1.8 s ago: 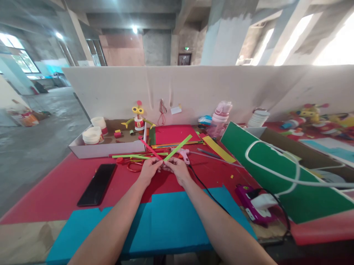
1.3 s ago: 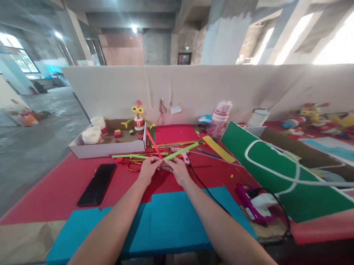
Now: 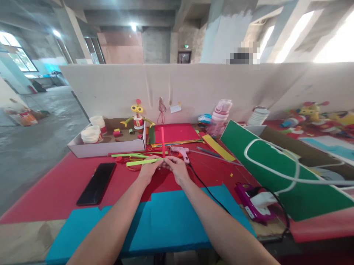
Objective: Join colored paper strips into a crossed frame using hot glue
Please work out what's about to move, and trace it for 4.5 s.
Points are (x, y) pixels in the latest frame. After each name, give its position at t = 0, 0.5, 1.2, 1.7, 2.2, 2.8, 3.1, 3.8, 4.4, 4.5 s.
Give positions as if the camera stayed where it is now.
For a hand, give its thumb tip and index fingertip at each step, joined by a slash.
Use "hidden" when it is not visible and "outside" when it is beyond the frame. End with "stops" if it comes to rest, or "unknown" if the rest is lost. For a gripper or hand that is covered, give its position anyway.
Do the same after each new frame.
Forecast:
right hand: (165, 158)/(165, 158) (170, 155)/(170, 156) (164, 158)/(165, 159) (164, 158)/(165, 159) (163, 159)/(166, 161) (167, 156)/(168, 160) (164, 158)/(165, 166) (164, 160)/(167, 162) stops

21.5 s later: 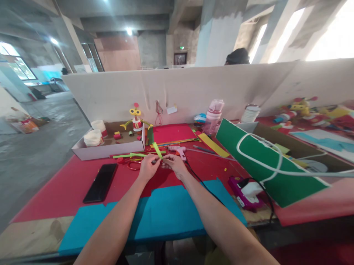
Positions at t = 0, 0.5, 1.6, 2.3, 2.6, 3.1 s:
left hand: (161, 159)/(161, 160) (161, 159)/(162, 160) (151, 153)/(154, 153) (159, 157)/(159, 159) stops

